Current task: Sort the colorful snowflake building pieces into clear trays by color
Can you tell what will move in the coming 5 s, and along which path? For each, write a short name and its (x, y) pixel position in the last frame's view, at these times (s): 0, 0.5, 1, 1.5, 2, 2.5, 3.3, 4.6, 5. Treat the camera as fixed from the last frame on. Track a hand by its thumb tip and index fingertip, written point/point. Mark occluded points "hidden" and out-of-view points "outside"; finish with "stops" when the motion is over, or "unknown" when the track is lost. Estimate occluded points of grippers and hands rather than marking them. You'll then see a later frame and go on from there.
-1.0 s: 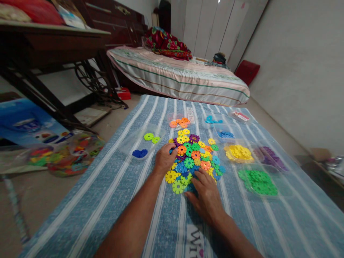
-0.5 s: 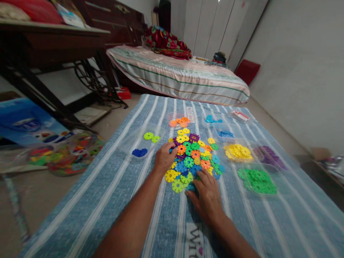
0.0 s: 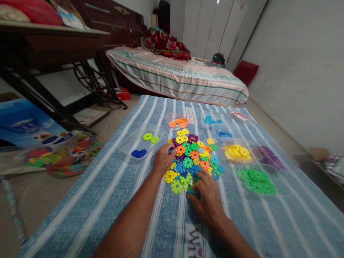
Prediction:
small blue snowflake piece: (192, 192) (195, 171) (208, 129) hidden hidden hidden hidden hidden hidden
lime-green snowflake piece: (185, 179) (185, 179) (185, 179) (185, 179) (189, 178) (197, 179) (203, 183) (153, 141) (153, 141)
right hand: (193, 196)/(193, 193) (197, 171)/(197, 172) (206, 129)/(207, 130) (184, 186)/(183, 176) (194, 181)/(190, 178) (200, 178)/(199, 180) (198, 179)/(197, 181) (162, 141)/(163, 144) (211, 155)/(209, 156)

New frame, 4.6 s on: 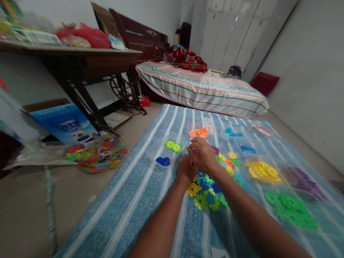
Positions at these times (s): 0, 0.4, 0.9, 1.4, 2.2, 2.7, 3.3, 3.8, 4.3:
lime-green snowflake piece: (200, 202) (200, 202) (200, 202) (199, 199) (176, 147) (176, 145) stops
left hand: (197, 160)/(198, 158) (197, 159)/(198, 157) (192, 173)/(191, 169) (200, 201)/(196, 198) (173, 146)/(173, 148) (175, 141)/(175, 144) (217, 206)/(212, 201) (215, 207)/(215, 203) (215, 190)/(212, 195)
right hand: (189, 148)/(189, 151) (237, 168)/(234, 169) (239, 168)/(233, 170) (237, 169)/(233, 173) (236, 169)/(231, 173) (237, 168)/(232, 173) stops

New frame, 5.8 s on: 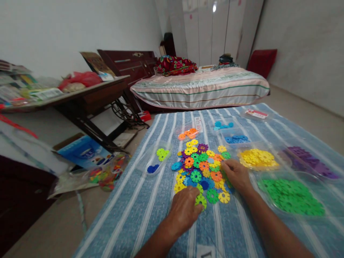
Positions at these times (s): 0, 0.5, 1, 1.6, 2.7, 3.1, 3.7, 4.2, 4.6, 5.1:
lime-green snowflake piece: (201, 202) (171, 166) (160, 152) stops
yellow snowflake piece: (180, 188) (180, 188) (180, 188) (182, 183) (180, 190) (186, 182) (217, 157) hidden hidden hidden
small yellow snowflake piece: hidden hidden hidden hidden (183, 190) (183, 190) (183, 190) (183, 190) (180, 191) (197, 181)
left hand: (201, 207)/(200, 200) (168, 166)/(172, 166) (157, 150)/(160, 149) (183, 185)/(185, 184) (178, 188)/(180, 190) (176, 180)/(177, 185) (212, 159)/(214, 159) (174, 189)/(175, 188) (181, 194)/(179, 194) (196, 180)/(193, 183)

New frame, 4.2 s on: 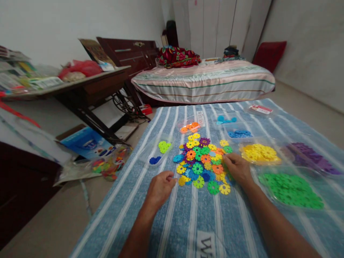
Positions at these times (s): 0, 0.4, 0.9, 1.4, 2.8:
large light-blue snowflake piece: (178, 158) (178, 158) (178, 158) (178, 158) (190, 177)
small yellow snowflake piece: (182, 182) (182, 181) (198, 172) (222, 149) hidden
left hand: (175, 179)/(175, 179) (182, 185)/(180, 185) (198, 172)/(194, 174) (219, 152)/(219, 153) (190, 179)/(192, 172)

